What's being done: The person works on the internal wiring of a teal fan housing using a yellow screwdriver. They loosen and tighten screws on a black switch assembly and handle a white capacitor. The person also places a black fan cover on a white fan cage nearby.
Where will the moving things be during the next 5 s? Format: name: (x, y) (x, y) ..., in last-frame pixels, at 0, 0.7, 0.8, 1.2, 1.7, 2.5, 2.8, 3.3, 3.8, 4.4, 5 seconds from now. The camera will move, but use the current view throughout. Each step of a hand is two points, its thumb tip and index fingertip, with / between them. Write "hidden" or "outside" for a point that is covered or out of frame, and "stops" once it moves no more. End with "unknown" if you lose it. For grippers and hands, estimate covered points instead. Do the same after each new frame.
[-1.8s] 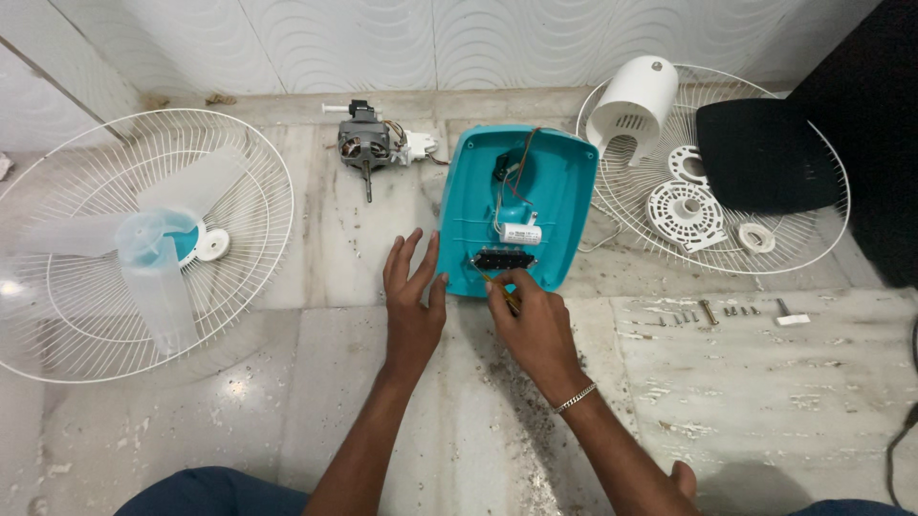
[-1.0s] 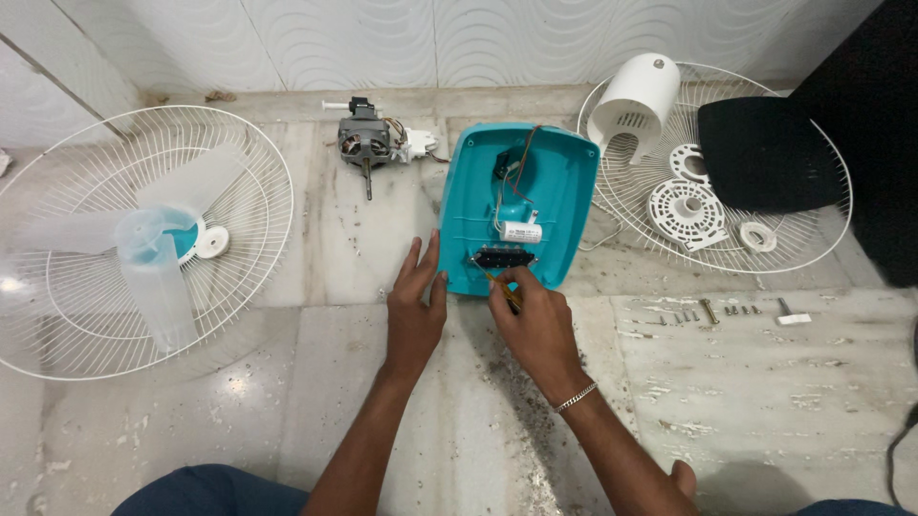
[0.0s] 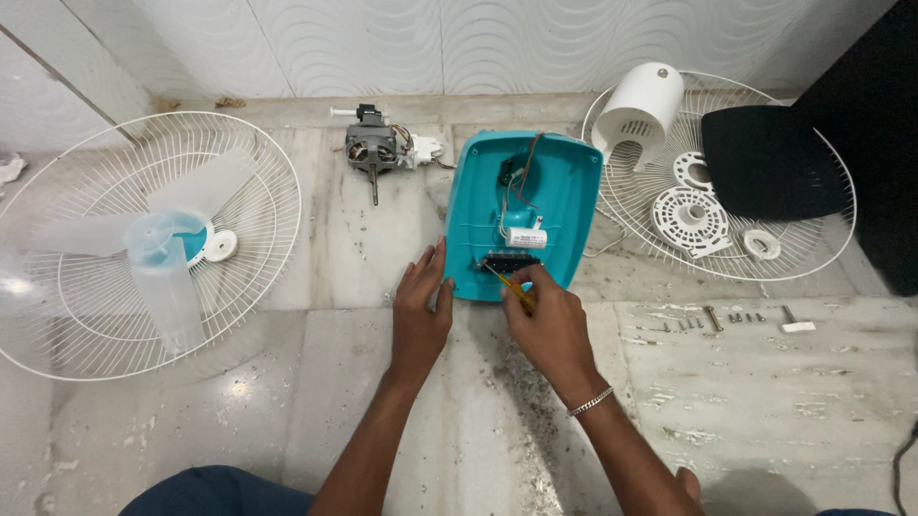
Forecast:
yellow screwdriver: (515, 290) (504, 289) (504, 289) (502, 291) (495, 286) (504, 294) (507, 294) (497, 285) (515, 288) (504, 290) (506, 287)
right hand: (505, 292)/(518, 285) (499, 291)/(504, 305) (501, 288)/(504, 303) (497, 290)/(503, 303) (507, 310)/(501, 283) (496, 290)/(503, 306) (497, 290)/(505, 303) (497, 298)/(504, 286) (505, 293)/(516, 288) (500, 292)/(505, 302) (505, 295)/(509, 286)

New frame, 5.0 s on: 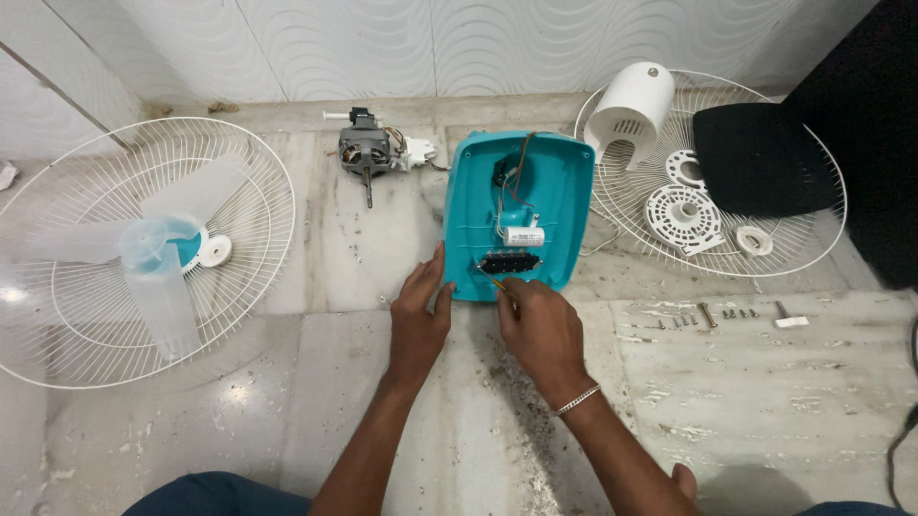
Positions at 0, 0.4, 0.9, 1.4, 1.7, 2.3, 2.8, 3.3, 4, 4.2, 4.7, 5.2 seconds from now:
right hand: (500, 296)/(504, 288) (506, 289)/(509, 304) (499, 287)/(506, 300) (501, 290)/(504, 302) (500, 288)/(504, 300) (499, 289)/(501, 296) (498, 289)/(500, 293) (491, 293)/(495, 297) (505, 284)/(512, 290) (501, 288)/(503, 300) (493, 285)/(491, 307) (495, 296)/(503, 293)

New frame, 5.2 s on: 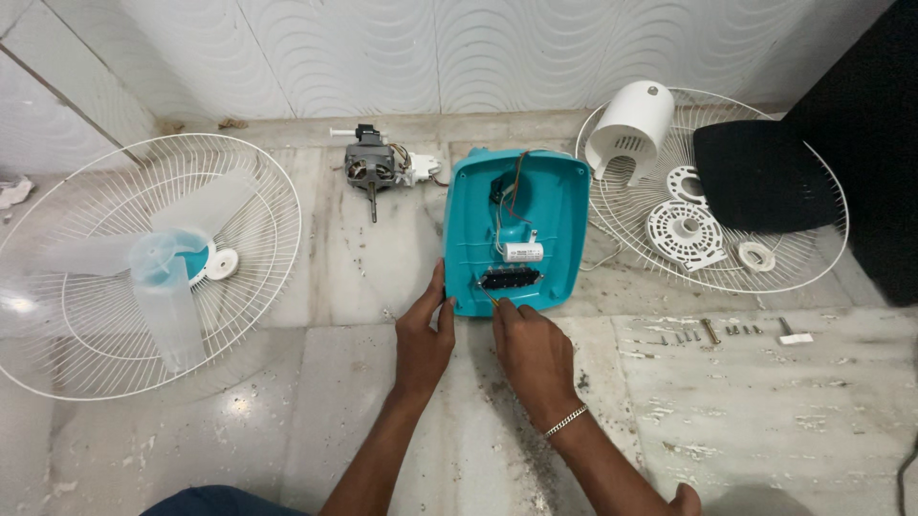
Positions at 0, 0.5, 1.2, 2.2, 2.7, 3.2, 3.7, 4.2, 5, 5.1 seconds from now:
right hand: (495, 313)/(503, 310) (500, 310)/(507, 312) (491, 315)/(501, 319) (500, 318)/(508, 314) (504, 315)/(506, 316) (508, 318)/(505, 302) (502, 315)/(507, 315) (501, 311)/(506, 312) (490, 317)/(493, 318) (491, 317)/(482, 321)

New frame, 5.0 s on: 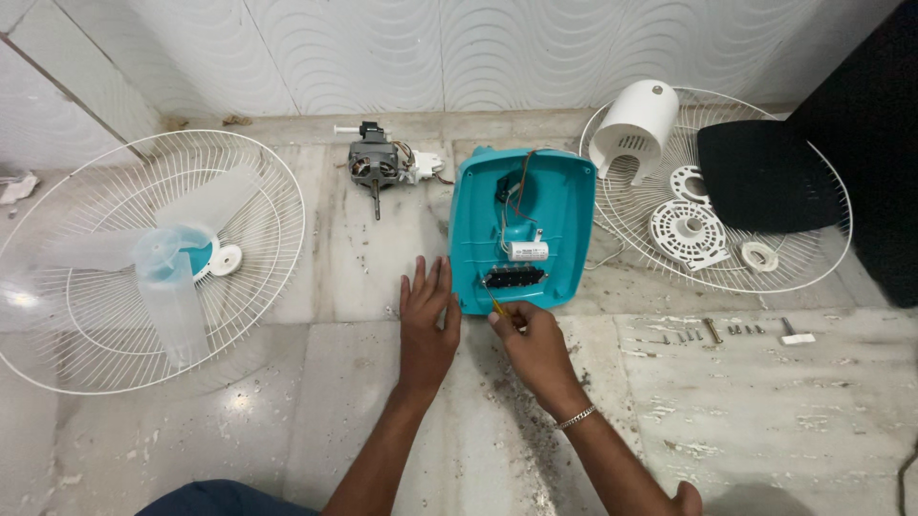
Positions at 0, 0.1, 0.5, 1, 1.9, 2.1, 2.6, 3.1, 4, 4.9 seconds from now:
right hand: (492, 314)/(495, 315) (494, 313)/(485, 317) (494, 308)/(486, 306) (506, 306)/(503, 314) (508, 310)/(510, 303) (505, 312)/(508, 303) (518, 317)/(506, 288) (509, 307)/(511, 304) (518, 321)/(505, 300) (507, 309)/(516, 307)

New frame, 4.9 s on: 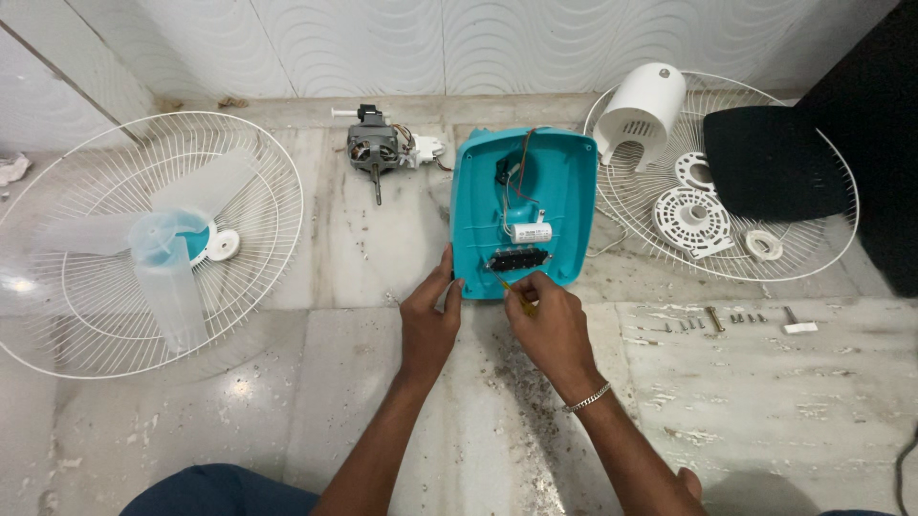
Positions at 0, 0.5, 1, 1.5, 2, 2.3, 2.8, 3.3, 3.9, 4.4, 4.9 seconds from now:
yellow screwdriver: (515, 294) (515, 292) (514, 292) (511, 279) (619, 260) (605, 315) (572, 346) stops
right hand: (508, 294)/(517, 292) (509, 294)/(518, 295) (505, 291)/(514, 292) (531, 293)/(522, 278) (613, 271)/(629, 268) (592, 305)/(609, 303) (575, 329)/(593, 324) (692, 315)/(703, 315) (672, 334)/(681, 332) stops

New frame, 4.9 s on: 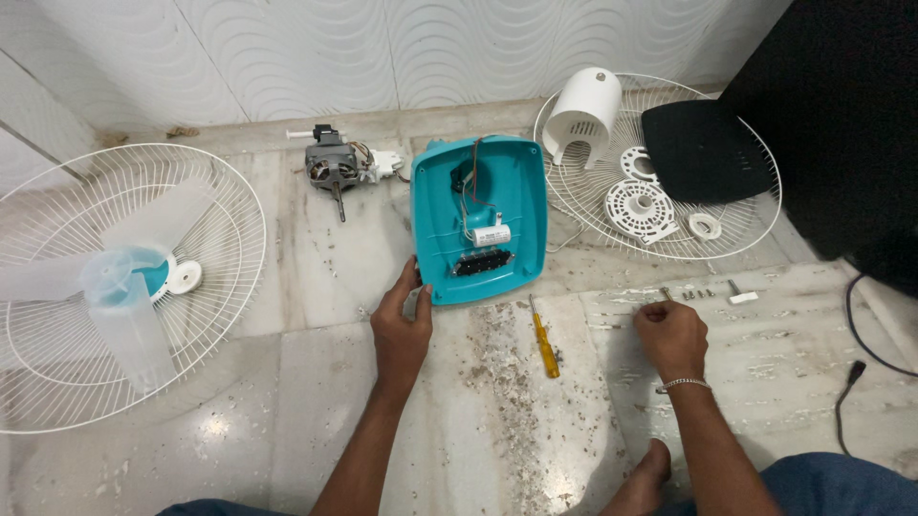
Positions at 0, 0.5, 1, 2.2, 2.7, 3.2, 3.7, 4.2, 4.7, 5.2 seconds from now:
right hand: (639, 315)/(645, 315) (670, 297)/(675, 294) (653, 320)/(654, 309) (578, 271)/(585, 267) (470, 281)/(475, 275) (451, 275)/(460, 282) (451, 283)/(459, 276) (463, 281)/(469, 270) (560, 276)/(566, 281) (677, 317)/(684, 300)

